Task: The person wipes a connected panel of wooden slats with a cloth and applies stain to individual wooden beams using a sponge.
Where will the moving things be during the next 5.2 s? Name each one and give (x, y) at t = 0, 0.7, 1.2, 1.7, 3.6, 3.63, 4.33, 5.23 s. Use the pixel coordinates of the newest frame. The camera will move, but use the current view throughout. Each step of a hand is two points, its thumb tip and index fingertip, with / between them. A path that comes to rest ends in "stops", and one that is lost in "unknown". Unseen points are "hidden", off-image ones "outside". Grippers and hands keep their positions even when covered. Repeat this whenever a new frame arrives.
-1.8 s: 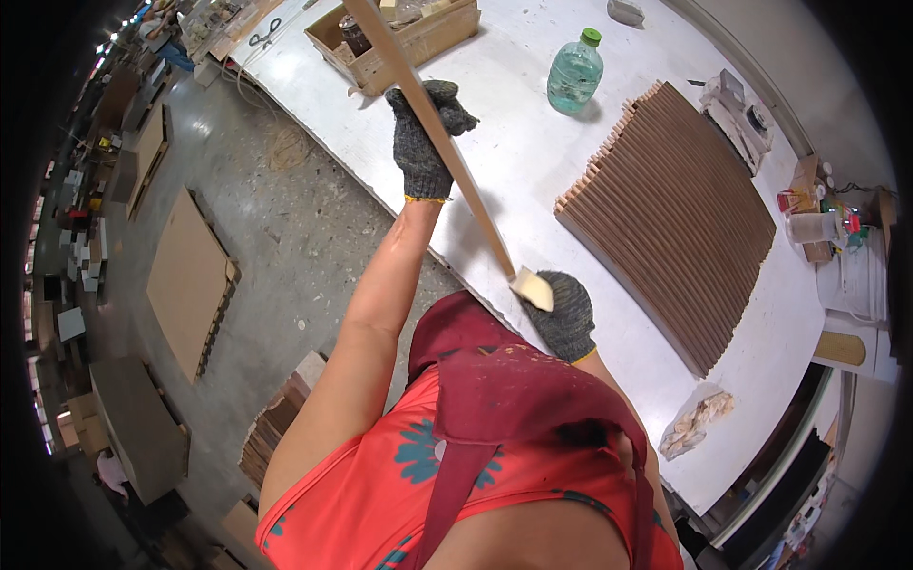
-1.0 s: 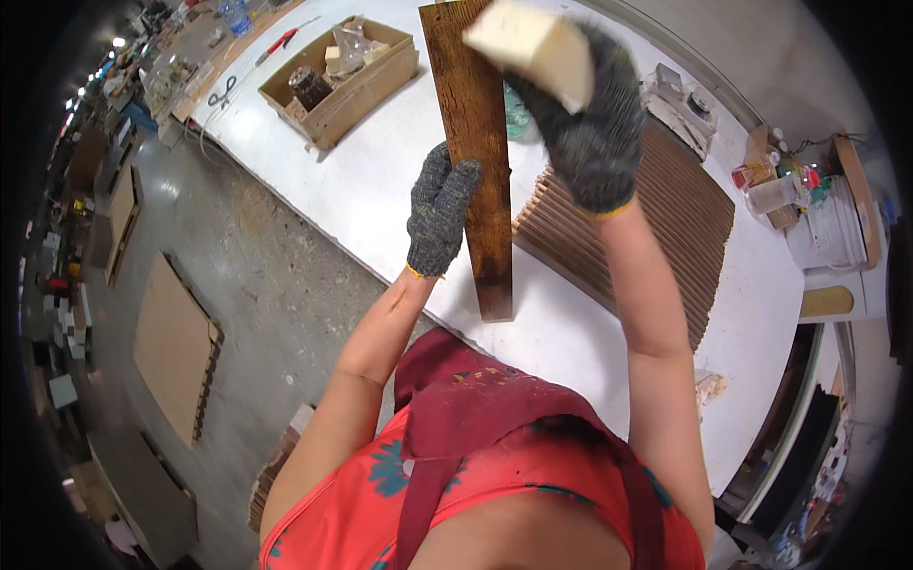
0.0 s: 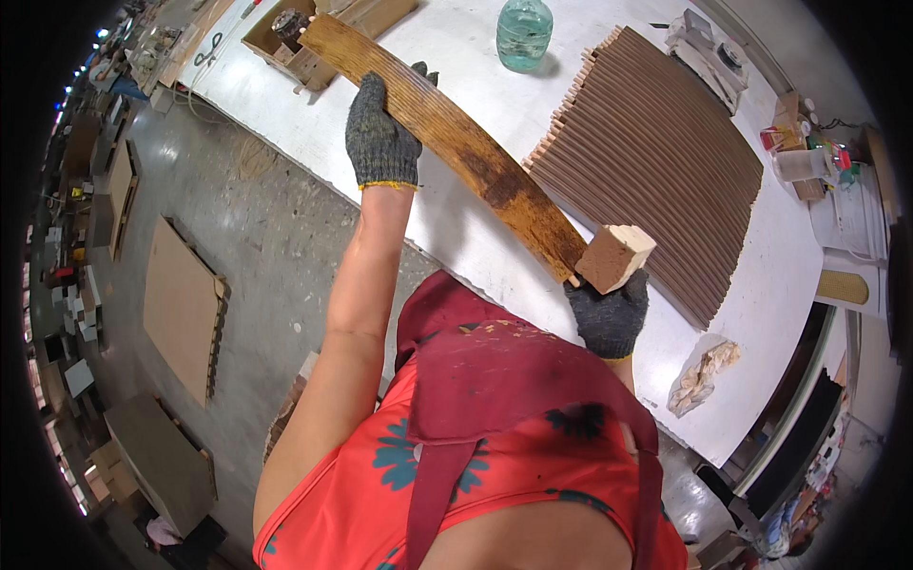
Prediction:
yellow sponge with stained end: (615, 258) (581, 294) (600, 255) (628, 292) (577, 280) (587, 276) (637, 292) (627, 309)
stained wooden slat with dowels: (456, 142) (464, 159) (457, 152) (471, 154) (466, 133) (465, 133) (400, 134) (453, 116)
left hand: (373, 80)/(392, 69) (440, 112)/(430, 88) (428, 104)/(423, 82) (438, 106)/(444, 92) (403, 88)/(423, 65) (402, 88)/(421, 66) (398, 136)/(402, 136) (492, 103)/(458, 52)
right hand: (633, 274)/(610, 241) (571, 317)/(602, 277) (609, 279)/(608, 257) (604, 305)/(633, 261) (573, 305)/(602, 253) (573, 304)/(611, 250) (635, 312)/(649, 289) (633, 323)/(633, 302)

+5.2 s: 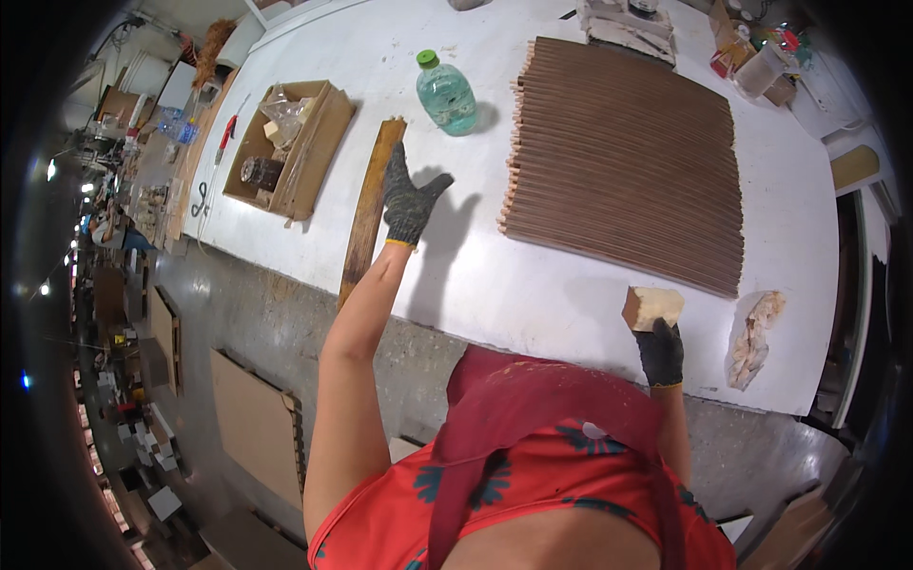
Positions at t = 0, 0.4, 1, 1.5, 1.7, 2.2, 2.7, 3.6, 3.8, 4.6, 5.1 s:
yellow sponge with stained end: (653, 308) (657, 315) (657, 334) (652, 332) (665, 325) (738, 326) (731, 318) (743, 285) (750, 277) (748, 272) (739, 252)
stained wooden slat with dowels: hidden hidden hidden hidden (637, 261) (640, 273) (633, 290) (613, 277) (615, 280) (615, 280) (616, 268)
green plastic bottle: (447, 97) (436, 104) (477, 40) (488, 26) stops
left hand: (449, 176)/(400, 143) (439, 78)/(412, 68) (476, 9)/(464, 8) (529, 86)/(510, 51) (583, 268)/(612, 223) (576, 294)/(608, 264) (608, 297)/(621, 276) (594, 321)/(593, 293) (593, 324)/(593, 298) (584, 321)/(590, 283) (577, 322)/(581, 278)
right hand: (663, 320)/(657, 298) (631, 332)/(646, 311) (644, 344)/(648, 321) (637, 344)/(648, 316) (657, 327)/(660, 306) (739, 349)/(736, 319) (737, 336)/(734, 311) (744, 299)/(753, 276) (732, 283)/(776, 278) (725, 274)/(775, 274) (717, 252)/(756, 256)

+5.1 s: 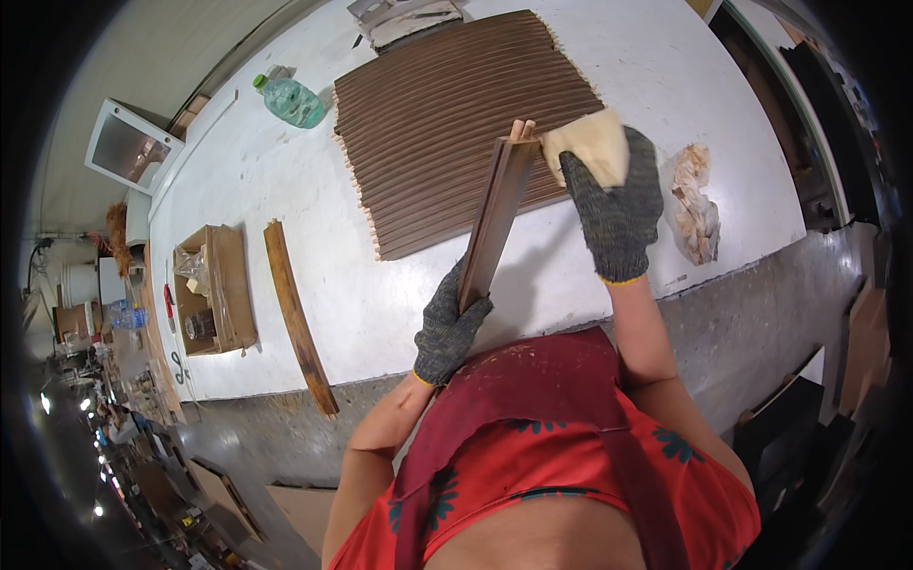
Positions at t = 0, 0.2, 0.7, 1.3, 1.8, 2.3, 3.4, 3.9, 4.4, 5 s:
yellow sponge with stained end: (588, 145) (595, 153) (537, 119) (555, 141) (506, 92) (471, 95) (550, 112) (435, 186) (539, 286) outside
stained wooden slat with dowels: (488, 239) (476, 240) (451, 236) (456, 237) (434, 241) (431, 245) (446, 225) (379, 177) (313, 200) (386, 174)
left hand: (486, 306)/(468, 266) (478, 303)/(466, 274) (467, 290)/(451, 264) (468, 292)/(453, 268) (420, 305)/(452, 293) (419, 310)/(449, 294) (449, 262)/(456, 258) (390, 219)/(378, 200) (234, 191)/(256, 165) (375, 217)/(419, 205)
right hand: (563, 163)/(611, 135) (580, 163)/(619, 137) (508, 157)/(574, 94) (537, 160)/(580, 126) (531, 121)/(526, 67) (504, 110)/(465, 66) (523, 139)/(583, 85) (440, 219)/(454, 159) (544, 297)/(537, 264) (341, 39)/outside

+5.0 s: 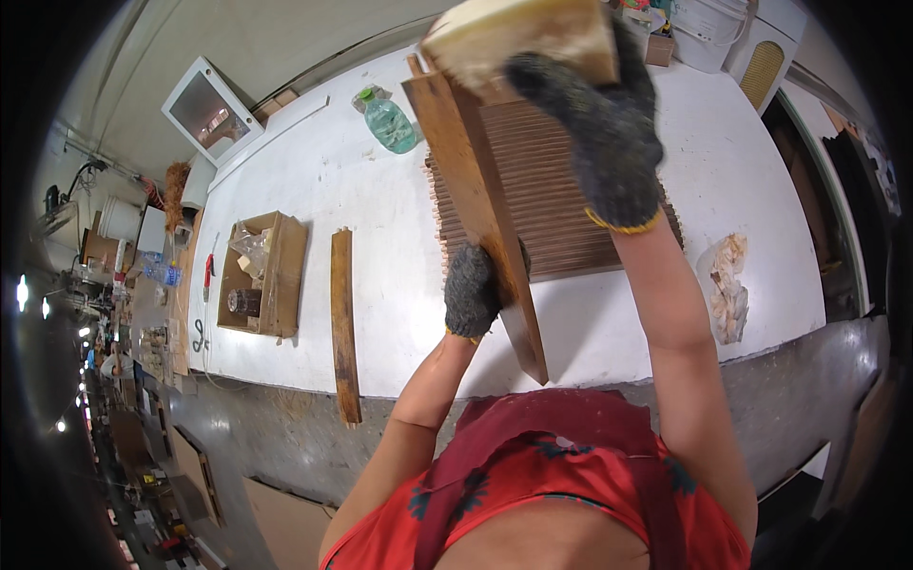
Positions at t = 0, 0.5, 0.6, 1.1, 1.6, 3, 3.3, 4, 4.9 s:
yellow sponge with stained end: (521, 43) (529, 296) (558, 326) (643, 276) (587, 352) (645, 294) (619, 308) (613, 296) (631, 306)
stained wooden slat with dowels: (485, 214) (411, 230) (393, 244) (442, 248) (443, 256) (450, 278) (450, 283) (453, 294) (412, 303)
left hand: (467, 247)/(502, 248) (366, 219)/(393, 194) (343, 227)/(368, 206) (376, 219)/(387, 202) (403, 226)/(407, 223) (369, 233)/(381, 223) (367, 238)/(381, 225) (386, 245)/(395, 233) (333, 255)/(348, 240)
right hand: (521, 100)/(546, 28) (529, 325)/(537, 272) (563, 348)/(567, 300) (630, 303)/(661, 269) (615, 354)/(589, 347) (637, 310)/(648, 274) (587, 334)/(612, 282) (583, 313)/(596, 280) (626, 331)/(633, 284)

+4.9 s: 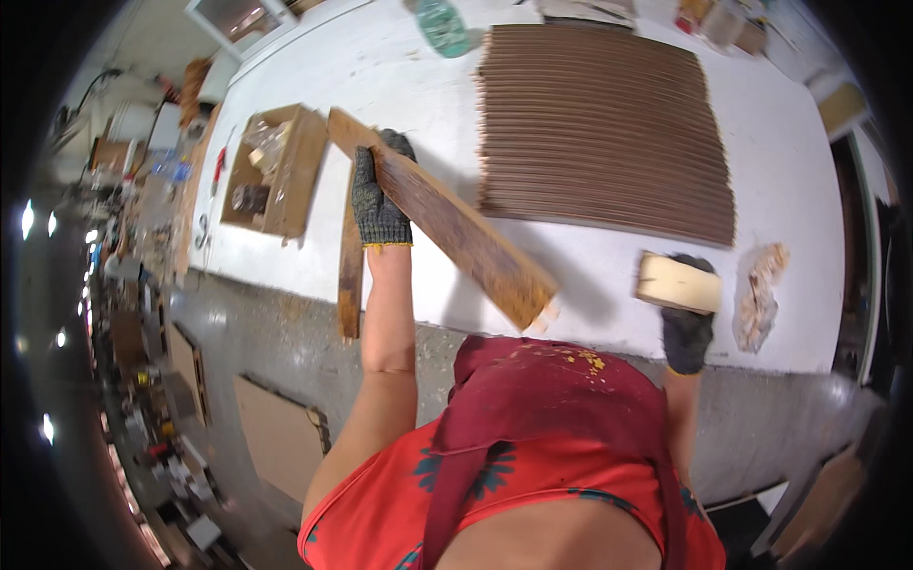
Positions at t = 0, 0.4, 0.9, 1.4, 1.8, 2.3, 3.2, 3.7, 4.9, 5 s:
yellow sponge with stained end: (678, 284) (689, 295) (703, 297) (706, 304) (708, 302) (731, 283) hidden hidden (214, 137) (223, 111)
stained wooden slat with dowels: (439, 217) (334, 232) (352, 219) (354, 221) (354, 202) (349, 241) stops
stained wooden slat with dowels: hidden hidden hidden hidden hidden (602, 226) (647, 258) (611, 203) (366, 217) (366, 217)
left hand: (359, 151)/(379, 137) (334, 209)/(341, 212) (354, 200)/(337, 196) (373, 219)/(343, 197) (386, 210)/(355, 184) (513, 234)/(472, 197) (615, 272)/(629, 249) (589, 262)/(590, 195) (428, 225)/(390, 190) (430, 226)/(390, 190)
right hand: (666, 308)/(684, 260) (682, 316)/(694, 295) (707, 315)/(698, 296) (676, 317)/(688, 299) (677, 309)/(686, 296) (737, 300)/(724, 269) (678, 195)/(669, 188) (593, 177)/(570, 171) (244, 182)/(190, 73) (248, 154)/(203, 47)

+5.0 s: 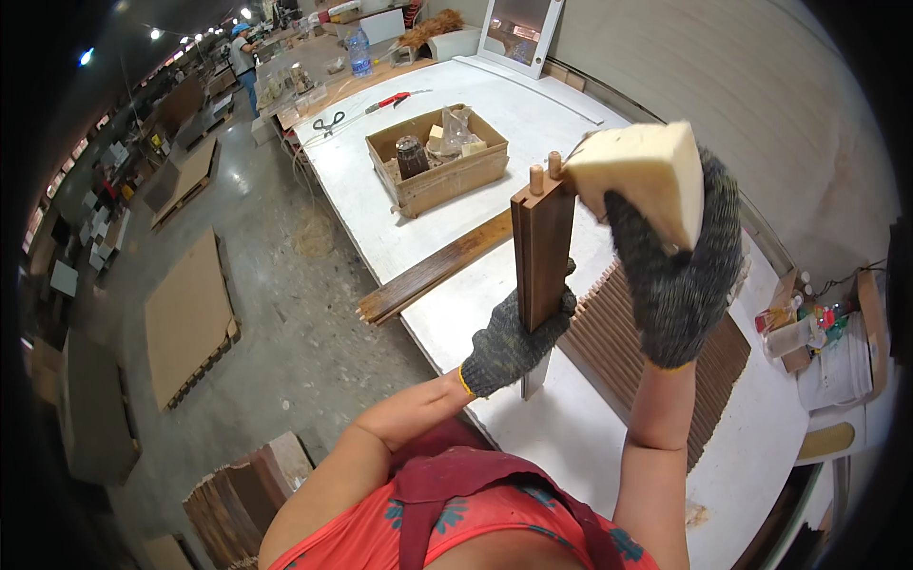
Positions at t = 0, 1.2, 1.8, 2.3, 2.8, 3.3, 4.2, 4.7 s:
yellow sponge with stained end: (639, 178) (596, 188) (554, 186) (620, 209) (618, 182) (570, 169) (534, 355) (632, 365)
stained wooden slat with dowels: (541, 278) (515, 327) (496, 326) (486, 293) (463, 290) (466, 297) (452, 267) (453, 254)
left hand: (567, 321)/(565, 279) (525, 329)/(536, 338) (478, 351)/(513, 375) (471, 290)/(497, 320) (468, 279)/(487, 323) (498, 304)/(496, 335) (399, 216)/(447, 226) (413, 228)/(416, 207)
right hand: (612, 202)/(678, 154) (570, 244)/(622, 135) (539, 220)/(575, 154) (618, 227)/(630, 190) (599, 220)/(632, 157) (549, 196)/(590, 147) (521, 376)/(549, 342) (609, 386)/(650, 354)

